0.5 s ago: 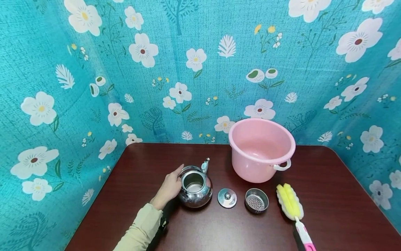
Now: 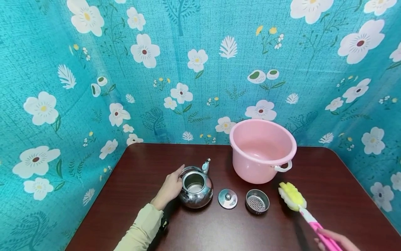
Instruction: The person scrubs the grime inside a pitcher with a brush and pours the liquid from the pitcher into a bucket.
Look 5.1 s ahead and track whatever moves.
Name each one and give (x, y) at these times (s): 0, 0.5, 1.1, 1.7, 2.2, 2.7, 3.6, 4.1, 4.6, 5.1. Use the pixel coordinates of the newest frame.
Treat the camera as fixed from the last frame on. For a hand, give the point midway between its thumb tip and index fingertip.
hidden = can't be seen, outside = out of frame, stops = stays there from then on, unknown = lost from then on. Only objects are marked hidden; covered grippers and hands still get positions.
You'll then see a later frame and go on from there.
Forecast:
sponge brush with pink handle: hidden hidden (323, 205) (328, 200) (308, 189) (277, 175) (245, 165) (225, 159) (212, 160) (205, 163)

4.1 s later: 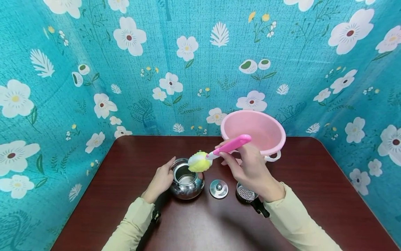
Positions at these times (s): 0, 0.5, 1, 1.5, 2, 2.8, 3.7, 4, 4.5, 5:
sponge brush with pink handle: (217, 152) (204, 154) (196, 156) (192, 158) (190, 157) stops
right hand: (223, 152) (208, 155) (200, 159) (196, 161) (193, 162) (191, 165) (191, 161) (190, 160) stops

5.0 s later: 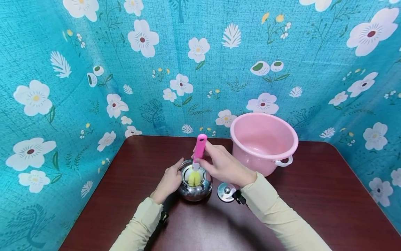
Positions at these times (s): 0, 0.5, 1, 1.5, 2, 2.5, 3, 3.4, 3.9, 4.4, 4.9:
sponge brush with pink handle: (197, 160) (196, 161) (195, 162) (197, 162) (199, 161) (204, 160) (209, 163) (213, 169) (215, 175) (214, 183) (212, 188)
right hand: (198, 160) (199, 162) (197, 164) (200, 165) (201, 163) (207, 159) (214, 161) (217, 171) (220, 177) (219, 186) (214, 192)

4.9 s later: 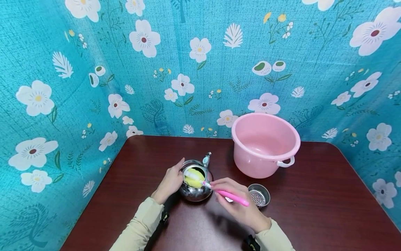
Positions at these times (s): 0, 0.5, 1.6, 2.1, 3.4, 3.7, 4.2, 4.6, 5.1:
sponge brush with pink handle: (213, 188) (206, 194) (199, 199) (193, 200) (185, 196) (185, 192) (180, 193) (184, 177) (194, 165)
right hand: (215, 193) (209, 200) (197, 208) (192, 208) (187, 203) (188, 197) (188, 191) (188, 180) (196, 168)

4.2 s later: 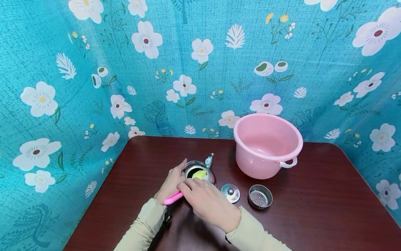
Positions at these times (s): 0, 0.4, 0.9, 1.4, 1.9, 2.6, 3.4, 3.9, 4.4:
sponge brush with pink handle: (182, 193) (186, 178) (196, 166) (207, 158) (211, 160) (211, 160) (199, 158) (187, 166) (182, 176)
right hand: (190, 192) (191, 180) (198, 168) (205, 158) (213, 156) (214, 154) (199, 159) (189, 167) (187, 178)

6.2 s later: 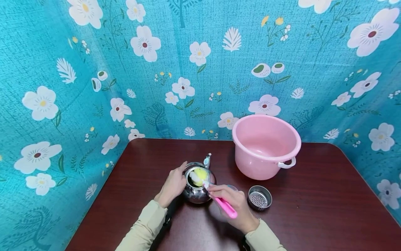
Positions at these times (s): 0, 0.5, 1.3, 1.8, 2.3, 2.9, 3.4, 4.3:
sponge brush with pink handle: (212, 192) (217, 183) (217, 177) (212, 172) (209, 171) (207, 165) (206, 165) (203, 166)
right hand: (213, 197) (222, 187) (223, 174) (216, 170) (210, 171) (209, 163) (208, 164) (202, 167)

